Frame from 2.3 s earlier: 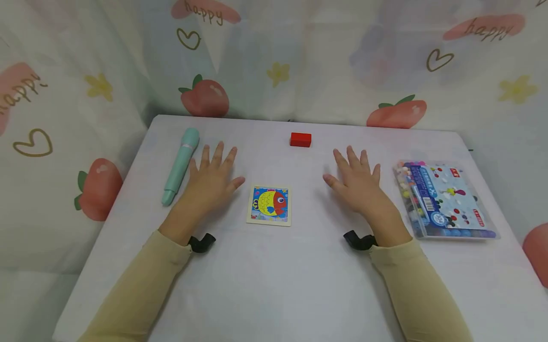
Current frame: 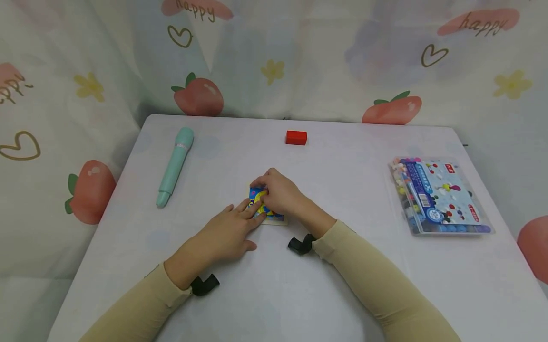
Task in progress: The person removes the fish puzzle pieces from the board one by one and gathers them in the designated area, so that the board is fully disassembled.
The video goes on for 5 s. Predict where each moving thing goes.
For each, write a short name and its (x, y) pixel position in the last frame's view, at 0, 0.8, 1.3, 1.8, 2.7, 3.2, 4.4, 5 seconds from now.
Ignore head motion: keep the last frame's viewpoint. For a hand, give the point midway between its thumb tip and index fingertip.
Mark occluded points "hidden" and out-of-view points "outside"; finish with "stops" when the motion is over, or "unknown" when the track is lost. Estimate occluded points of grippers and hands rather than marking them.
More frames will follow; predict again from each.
blue corner puzzle piece with yellow patch: (255, 193) (255, 193) (255, 194) (255, 193) (255, 192) (255, 192) (256, 192) (276, 174)
right hand: (267, 192) (265, 192) (265, 191) (266, 190) (266, 192) (265, 191) (265, 187) (286, 168)

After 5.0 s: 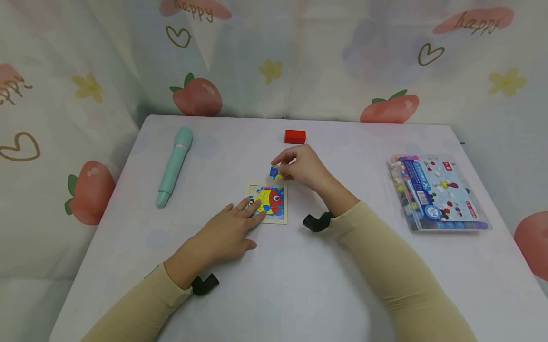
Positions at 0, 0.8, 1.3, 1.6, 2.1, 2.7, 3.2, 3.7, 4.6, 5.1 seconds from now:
blue corner puzzle piece with yellow patch: (276, 173) (301, 171) stops
right hand: (285, 167) (310, 165) (311, 166) (310, 165) (309, 163) (272, 191) (270, 195) (271, 196) (272, 187) (273, 187)

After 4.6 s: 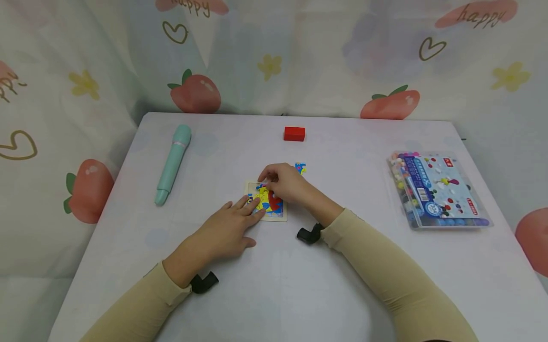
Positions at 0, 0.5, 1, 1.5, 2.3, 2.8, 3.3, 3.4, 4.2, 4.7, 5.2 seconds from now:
yellow, red and blue edge puzzle piece: (264, 189) (264, 188) (269, 182) (307, 171) (321, 169) stops
right hand: (271, 185) (272, 184) (279, 177) (316, 164) (330, 164) (332, 165) (332, 166) (332, 165) (282, 191) stops

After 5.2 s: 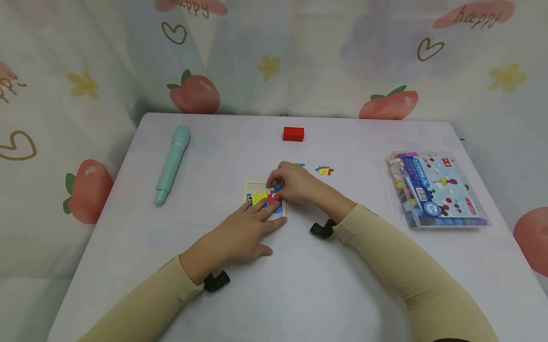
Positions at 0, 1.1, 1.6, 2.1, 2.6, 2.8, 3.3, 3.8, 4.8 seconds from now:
blue and red corner puzzle piece: (277, 189) (277, 188) (277, 188) (275, 188) (285, 179) (304, 174) (344, 170) (347, 171) hidden
right hand: (281, 193) (282, 194) (281, 190) (282, 187) (293, 176) (312, 171) (352, 166) (355, 169) (336, 166)

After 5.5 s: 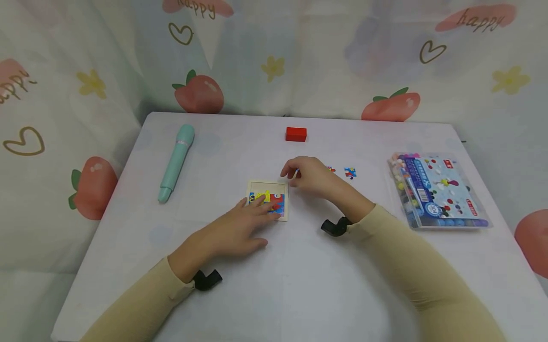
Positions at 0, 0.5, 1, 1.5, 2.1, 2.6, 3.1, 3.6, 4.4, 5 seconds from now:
puzzle piece with striped fish tail: (253, 197) (253, 197) (253, 197) (255, 198) (255, 199) (255, 198) (254, 197) (277, 187) (303, 185) (301, 188)
left hand: (283, 229) (271, 243) stops
right hand: (295, 180) (269, 191) (267, 192) (266, 194) (263, 197) (262, 195) (262, 194) (285, 183) (309, 183) (307, 184)

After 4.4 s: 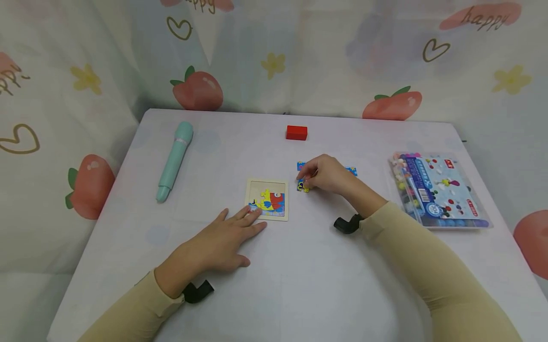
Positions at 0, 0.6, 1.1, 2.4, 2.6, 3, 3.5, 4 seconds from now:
right hand: (310, 183) (307, 183) (289, 183) (275, 199) (275, 199) (274, 195) (277, 193) (283, 188)

